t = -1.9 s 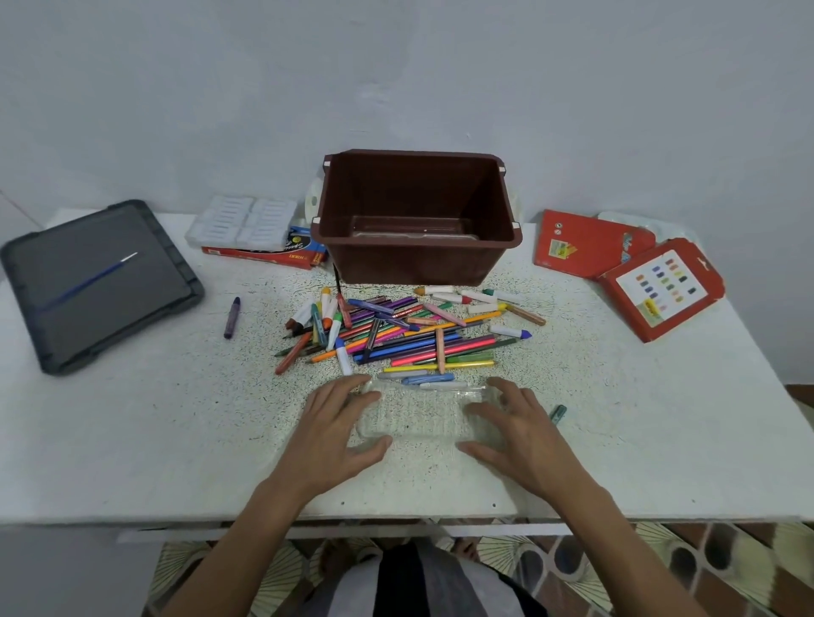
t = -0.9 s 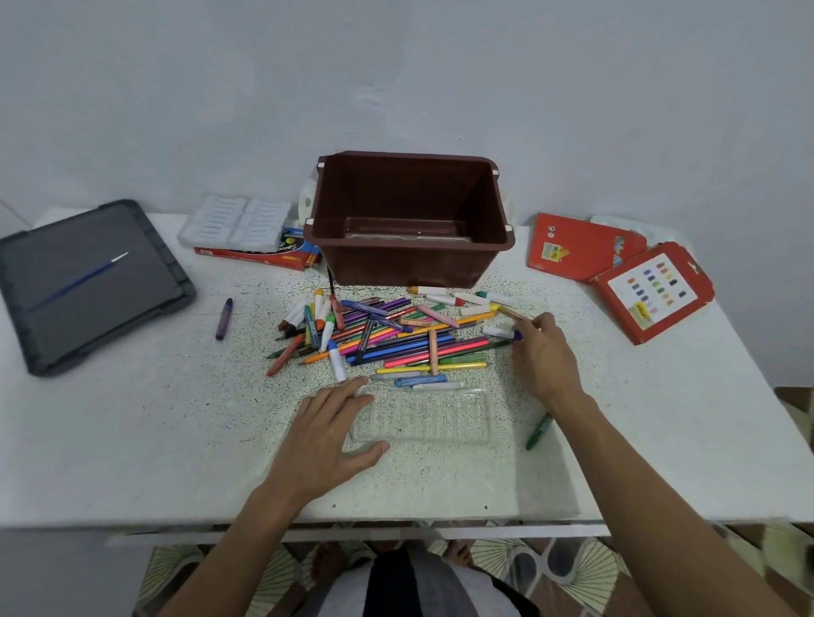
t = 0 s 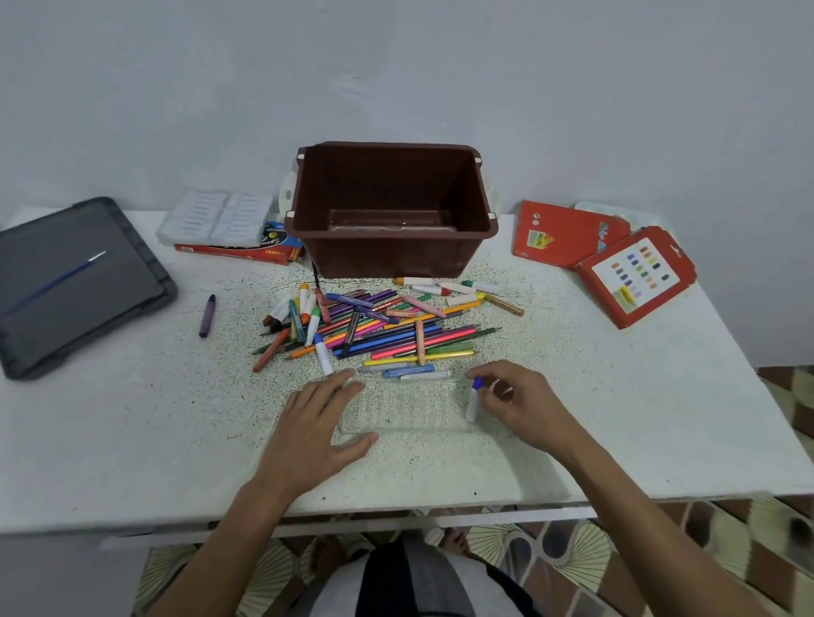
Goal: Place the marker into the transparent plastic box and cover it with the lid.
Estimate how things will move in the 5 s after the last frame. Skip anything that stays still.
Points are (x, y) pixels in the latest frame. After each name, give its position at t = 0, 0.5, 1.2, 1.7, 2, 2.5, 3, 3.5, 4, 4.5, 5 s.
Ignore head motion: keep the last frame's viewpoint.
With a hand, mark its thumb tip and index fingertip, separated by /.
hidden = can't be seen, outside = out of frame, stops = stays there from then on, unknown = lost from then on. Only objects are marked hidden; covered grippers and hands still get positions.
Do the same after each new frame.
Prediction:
white marker with dark green cap: (481, 286) (481, 286) (481, 286) (481, 286) (481, 286) (473, 284) (476, 315) (460, 399) (458, 407) stops
right hand: (481, 390)/(467, 379) (470, 396)/(459, 372) (471, 415)/(461, 396) (492, 338)/(486, 326) (493, 285)/(483, 275) (490, 282)/(485, 282) (478, 311)/(474, 292) (464, 394)/(455, 373) (460, 407)/(456, 389) (464, 411)/(466, 384) (456, 418)/(460, 379)

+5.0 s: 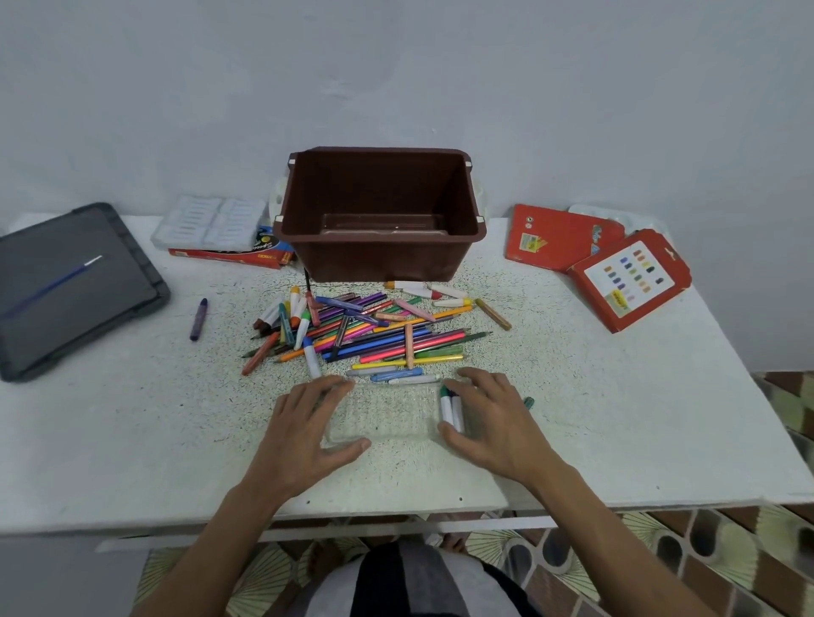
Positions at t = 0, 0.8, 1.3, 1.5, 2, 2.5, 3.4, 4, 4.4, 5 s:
white marker with yellow cap: (453, 303) (453, 303) (456, 314) (448, 351) (439, 409) stops
white marker with white cap: (448, 290) (448, 290) (448, 290) (448, 290) (448, 290) (448, 290) (448, 290) (445, 287) (452, 280) (432, 379)
right hand: (442, 421)/(447, 383) (475, 306)/(469, 296) (467, 312)/(460, 303) (463, 343)/(457, 332) (445, 391)/(433, 389) (434, 404)/(430, 398) (457, 372)/(452, 365) (462, 289)/(458, 285) (463, 286)/(461, 285) (432, 377)/(429, 356)

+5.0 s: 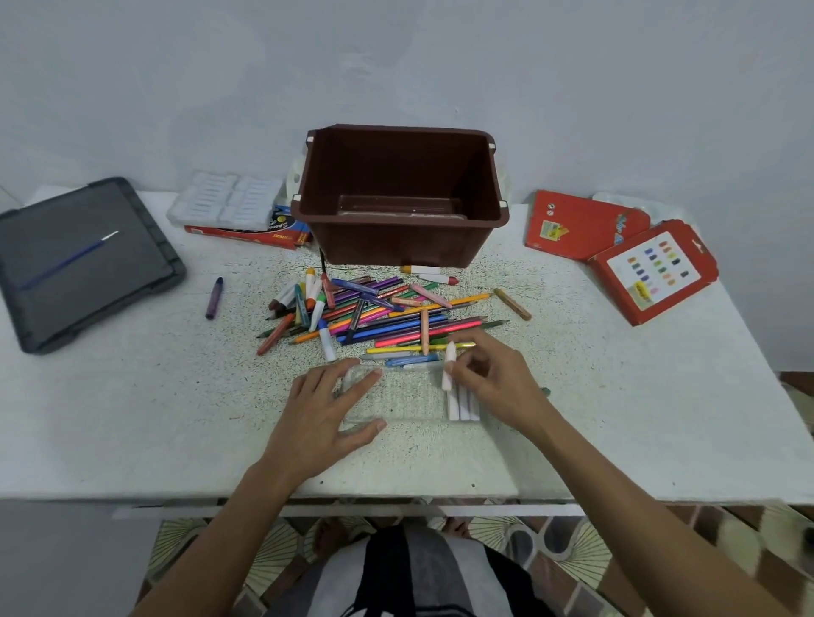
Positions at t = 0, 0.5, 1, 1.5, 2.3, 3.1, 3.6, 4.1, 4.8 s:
white marker with white cap: (449, 366) (443, 396) stops
white marker with red cap: (439, 279) (439, 279) (439, 279) (439, 279) (434, 278) (448, 323) (431, 393) stops
right hand: (448, 365)/(446, 343) (444, 391)/(441, 363) (442, 399)/(439, 370) (438, 407)/(441, 380) (457, 277)/(451, 269) (464, 325)/(460, 317) (438, 373)/(420, 372) (436, 380)/(428, 376) (436, 366)/(431, 359)

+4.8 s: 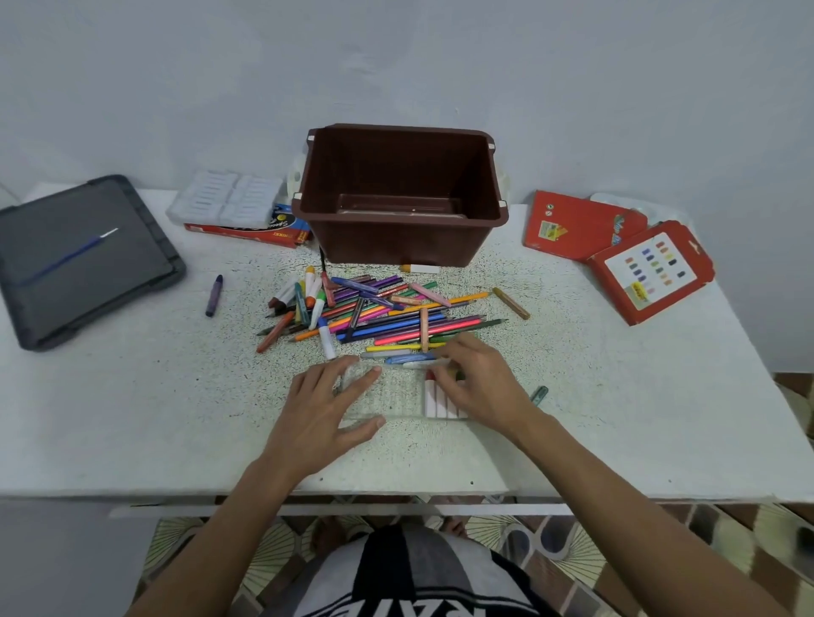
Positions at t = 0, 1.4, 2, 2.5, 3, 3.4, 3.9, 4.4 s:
white marker with ochre cap: (420, 268) (426, 263) (418, 367) (418, 396) stops
left hand: (378, 417)/(373, 370) (380, 415)/(375, 370) (380, 416)/(374, 369) (379, 416)/(373, 369) (378, 416)/(374, 368) (376, 410)/(375, 368) (323, 341)/(322, 338) (339, 331)/(323, 319)
right hand: (436, 363)/(431, 357) (432, 265)/(432, 255) (415, 353)/(422, 350) (416, 378)/(418, 366) (418, 379)/(420, 375) (431, 403)/(435, 381) (430, 427)/(437, 384) (432, 424)/(435, 383)

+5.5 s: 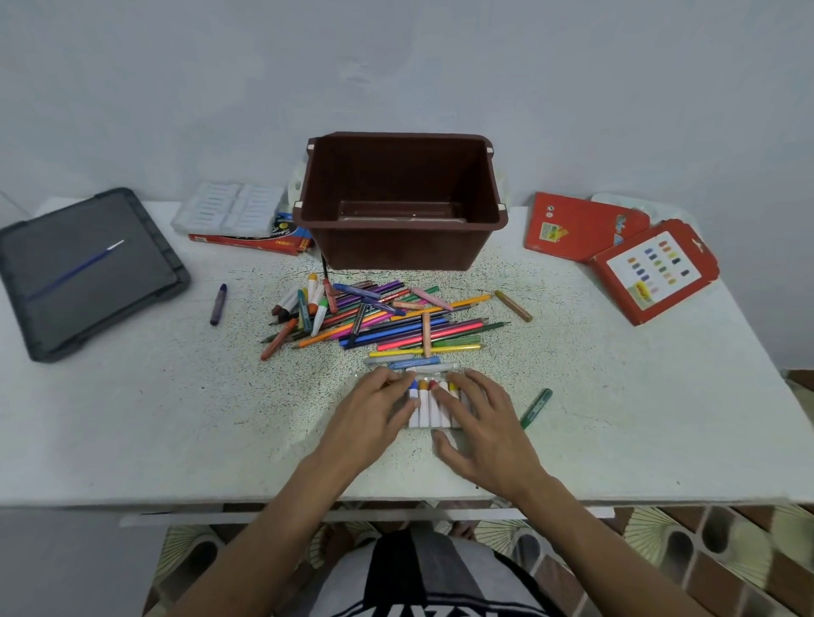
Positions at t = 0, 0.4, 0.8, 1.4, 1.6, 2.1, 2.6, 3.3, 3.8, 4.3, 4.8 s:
white marker with light green cap: (319, 317) (319, 317) (319, 317) (322, 312) (322, 310) (324, 306) (379, 349) (403, 402) stops
left hand: (417, 397)/(413, 367) (412, 398)/(411, 377) (404, 393)/(406, 374) (321, 303)/(316, 296) (321, 306)/(315, 297) (320, 307)/(313, 296) (380, 343)/(382, 328) (402, 393)/(406, 372) (403, 398)/(404, 369) (408, 407)/(402, 377) (323, 294)/(320, 287)

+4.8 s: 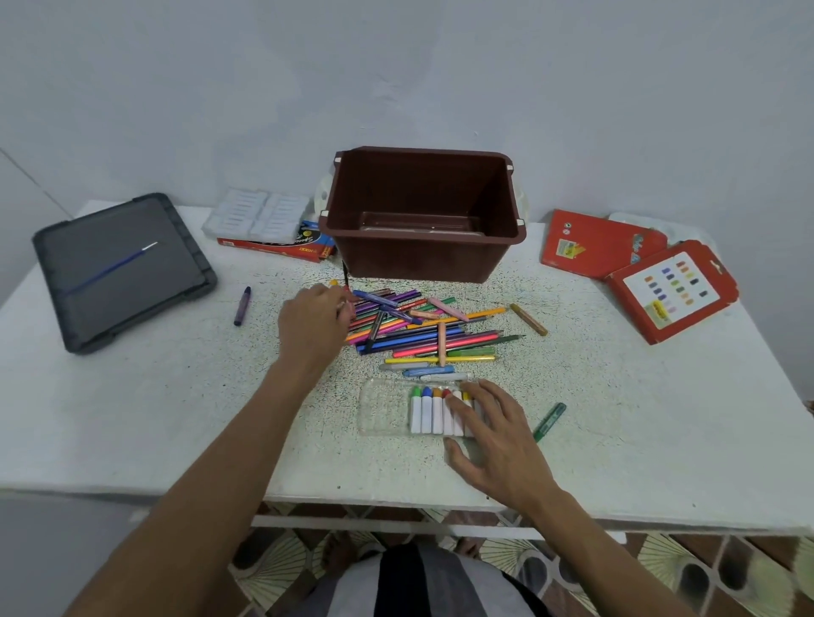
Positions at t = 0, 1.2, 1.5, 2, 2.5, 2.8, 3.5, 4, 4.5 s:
white marker with orange cap: hidden (344, 288) (375, 316) (406, 401) (405, 410) stops
left hand: (344, 300)/(341, 293) (346, 291)/(349, 268) (367, 312)/(357, 298) (402, 390)/(408, 376) (405, 402)/(414, 381) (404, 410)/(411, 385) (405, 423)/(408, 393) (338, 306)/(343, 302) (330, 285)/(337, 284)

